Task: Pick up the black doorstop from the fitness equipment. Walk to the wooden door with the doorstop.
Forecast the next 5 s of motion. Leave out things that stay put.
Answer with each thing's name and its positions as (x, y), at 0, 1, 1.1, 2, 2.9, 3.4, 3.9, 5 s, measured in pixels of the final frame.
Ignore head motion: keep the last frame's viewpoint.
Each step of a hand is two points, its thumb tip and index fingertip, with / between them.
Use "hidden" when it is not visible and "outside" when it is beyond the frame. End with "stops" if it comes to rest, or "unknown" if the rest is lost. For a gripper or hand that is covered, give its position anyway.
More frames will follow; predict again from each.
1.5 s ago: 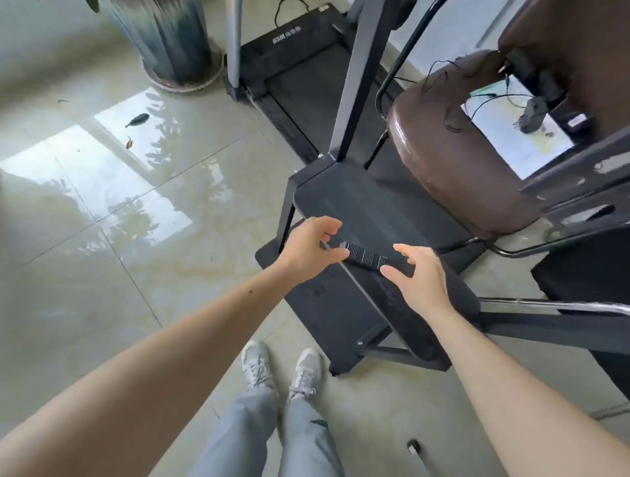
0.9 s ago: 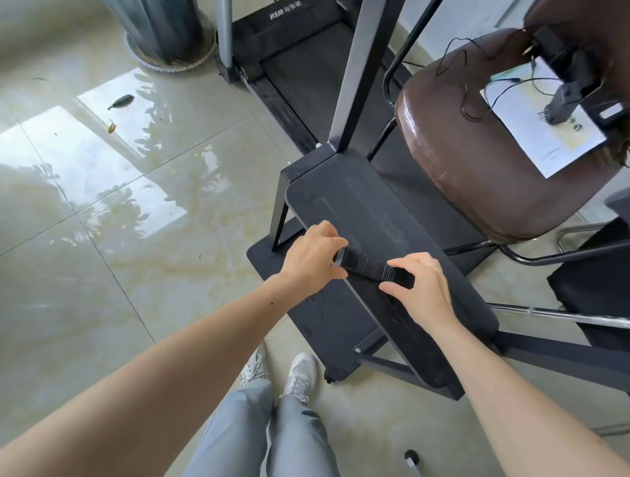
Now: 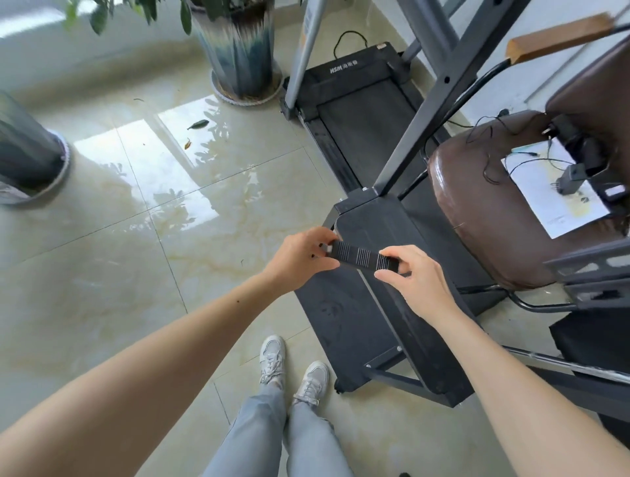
black ribbed doorstop wedge: (362, 258) (71, 222) (23, 219) outside outside outside outside outside
left hand: (332, 263)/(334, 245) (44, 256)/(28, 225) outside outside outside outside outside outside
right hand: (378, 272)/(379, 257) (115, 227)/(107, 200) (73, 224)/(63, 197) outside outside outside outside outside

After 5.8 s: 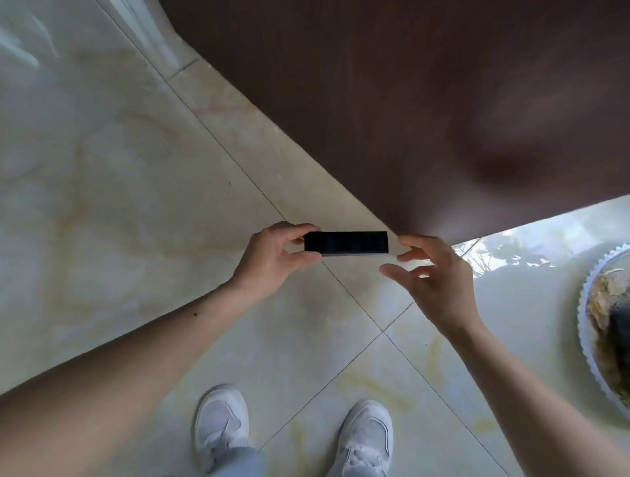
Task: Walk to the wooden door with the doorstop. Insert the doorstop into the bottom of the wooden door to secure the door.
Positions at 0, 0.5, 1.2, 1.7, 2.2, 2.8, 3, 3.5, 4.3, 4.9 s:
black ribbed doorstop wedge: (345, 242) (348, 235) (352, 226) (359, 223) (361, 223) (359, 224) (360, 224) (362, 229) stops
left hand: (319, 256)/(322, 230) (331, 243)/(330, 224) (339, 234)/(336, 217) (350, 231)/(345, 218) (351, 232)/(343, 219) (350, 239)/(340, 212) (348, 235)/(342, 215) (359, 244)/(350, 232) (364, 249)/(350, 237) (364, 252)/(349, 237)
right hand: (381, 267)/(394, 241) (405, 260)/(429, 268) (418, 232)/(450, 227) (419, 231)/(452, 227) (418, 231)/(451, 225) (418, 234)/(448, 230) (419, 236)/(442, 233) stops

